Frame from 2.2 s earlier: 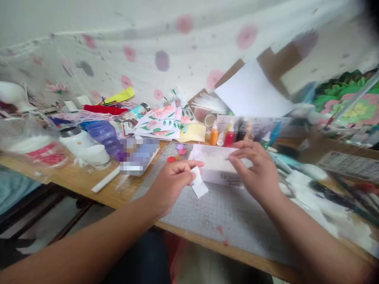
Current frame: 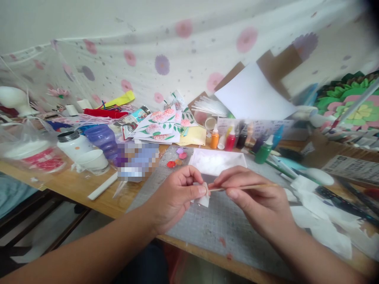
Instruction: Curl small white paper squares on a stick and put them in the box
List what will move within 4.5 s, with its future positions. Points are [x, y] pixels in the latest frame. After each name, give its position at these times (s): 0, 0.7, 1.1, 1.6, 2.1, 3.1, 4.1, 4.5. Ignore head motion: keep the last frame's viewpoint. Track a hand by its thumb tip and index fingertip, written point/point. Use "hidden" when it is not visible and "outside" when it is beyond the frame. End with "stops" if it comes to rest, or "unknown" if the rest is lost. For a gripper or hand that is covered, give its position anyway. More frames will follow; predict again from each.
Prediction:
thin wooden stick: [240, 188] [239, 184] [238, 185] [251, 157] [249, 162] [234, 186] [230, 184] [228, 188]
left hand: [210, 189]/[200, 184] [209, 185]/[201, 186] [211, 186]/[207, 192] [193, 164]/[192, 169] [200, 199]/[207, 194] [201, 195]/[202, 188] [202, 195]/[203, 190] [193, 188]/[198, 195]
right hand: [225, 190]/[220, 193] [223, 186]/[218, 191] [222, 185]/[217, 189] [240, 154]/[241, 160] [237, 161]/[235, 166] [217, 191]/[215, 196] [215, 189]/[215, 196] [215, 195]/[212, 200]

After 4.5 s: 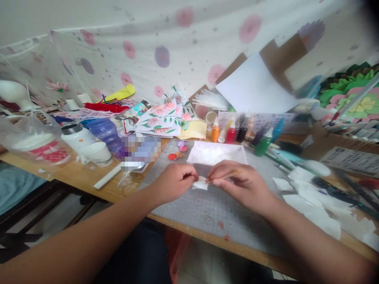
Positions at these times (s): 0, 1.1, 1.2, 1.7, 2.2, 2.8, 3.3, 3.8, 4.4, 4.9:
thin wooden stick: [226, 175] [240, 167] [238, 167] [237, 166] [240, 170] [240, 169] [240, 170] [238, 173] [240, 171] [240, 170]
small white paper square: [201, 181] [202, 175] [204, 176] [205, 174] stops
left hand: [193, 178]/[198, 184] [209, 177]/[204, 178] [208, 179]/[203, 181] [207, 171]/[205, 174] [207, 171]/[203, 178] [208, 172]/[206, 179] [208, 172]/[205, 181] [210, 171]/[206, 178] [208, 166]/[205, 174] [208, 166]/[206, 174]
right hand: [214, 182]/[211, 186] [226, 171]/[225, 174] [225, 171]/[222, 173] [222, 170]/[218, 171] [227, 173]/[227, 170] [228, 173]/[225, 172] [226, 174]/[223, 173] stops

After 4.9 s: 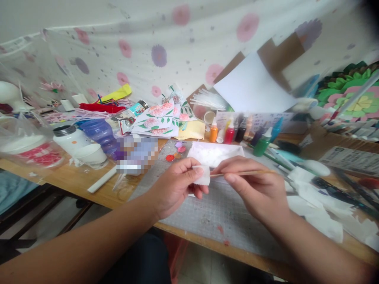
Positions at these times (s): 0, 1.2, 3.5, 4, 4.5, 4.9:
small white paper square: [202, 175] [203, 174] [197, 170] [199, 172] [195, 180] [203, 175]
left hand: [206, 168]/[204, 177] [198, 164]/[194, 168] [195, 177]/[195, 182] [194, 177]/[193, 182] [190, 188]/[189, 194] [206, 177]/[200, 185]

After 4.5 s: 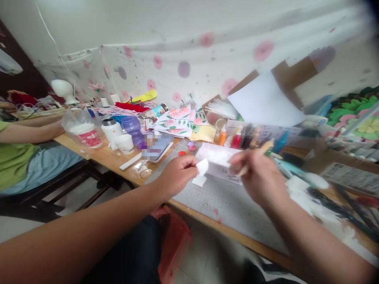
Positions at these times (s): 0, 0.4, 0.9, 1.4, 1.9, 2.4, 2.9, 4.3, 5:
small white paper square: [202, 167] [209, 165] [212, 165] [214, 165] [214, 167] [211, 166] [209, 165] stops
left hand: [198, 172]/[196, 176] [211, 167]/[206, 172] [212, 165]/[204, 170] [210, 164]/[208, 169] [215, 167]/[210, 167] [216, 167]/[214, 167] [214, 164]/[211, 169] stops

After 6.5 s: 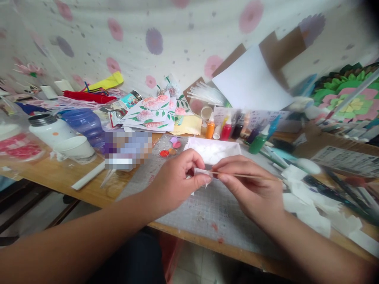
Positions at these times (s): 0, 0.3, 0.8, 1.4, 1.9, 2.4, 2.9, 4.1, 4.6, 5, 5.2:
thin wooden stick: [240, 176] [245, 173] [239, 173] [245, 160] [254, 163] [244, 170] [241, 180] [242, 164] [248, 167] [241, 178] [244, 169]
small white paper square: [201, 173] [206, 170] [211, 165] [207, 165] [201, 164] [207, 163] [206, 161] [189, 167] [196, 167] [202, 173] [207, 168]
left hand: [210, 177]/[201, 173] [208, 173]/[197, 175] [215, 172]/[209, 172] [200, 167]/[194, 170] [196, 166]/[192, 169] [207, 162]/[209, 169] [204, 157]/[203, 162] [198, 168]/[194, 169] [208, 169]/[206, 175] [212, 178]/[205, 183] [211, 171]/[203, 178]
right hand: [218, 177]/[217, 177] [220, 173]/[218, 174] [219, 170]/[216, 172] [224, 160]/[222, 163] [228, 160]/[226, 163] [222, 171]/[219, 173] [219, 178]/[216, 178] [225, 163]/[222, 165] [228, 169]/[226, 170] [219, 176]/[213, 178] [222, 169]/[219, 172]

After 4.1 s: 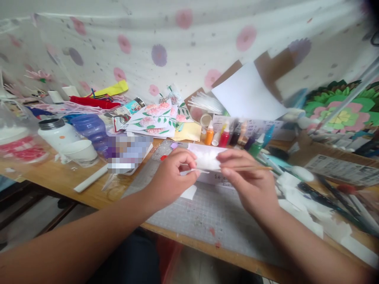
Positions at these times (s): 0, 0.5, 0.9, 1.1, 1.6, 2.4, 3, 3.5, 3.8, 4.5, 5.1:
thin wooden stick: [238, 169] [242, 171] [236, 182] [239, 174] [239, 175] [244, 170] [245, 156] [244, 153] [239, 161] [242, 156] [240, 171]
small white paper square: [189, 171] [195, 171] [202, 176] [206, 172] [206, 174] [209, 172] [201, 162] hidden hidden hidden hidden
small white paper square: [189, 192] [189, 192] [189, 192] [189, 192] [189, 192] [189, 192] [189, 192] [189, 192] [190, 190] [195, 181] [208, 170]
left hand: [198, 172]/[194, 173] [207, 173]/[205, 179] [210, 182]/[204, 187] [209, 175]/[202, 182] [206, 173]/[209, 174] [208, 170]/[205, 172] [199, 165]/[198, 170] [191, 174]/[192, 178] [186, 191]/[189, 184] [188, 180]/[184, 185] [206, 181]/[196, 168]
right hand: [222, 168]/[220, 169] [225, 173]/[223, 174] [216, 179]/[211, 181] [220, 173]/[216, 176] [218, 175]/[216, 177] [223, 168]/[221, 170] [228, 154]/[226, 158] [229, 153]/[228, 158] [225, 159]/[223, 162] [227, 156]/[226, 161] [218, 175]/[218, 178]

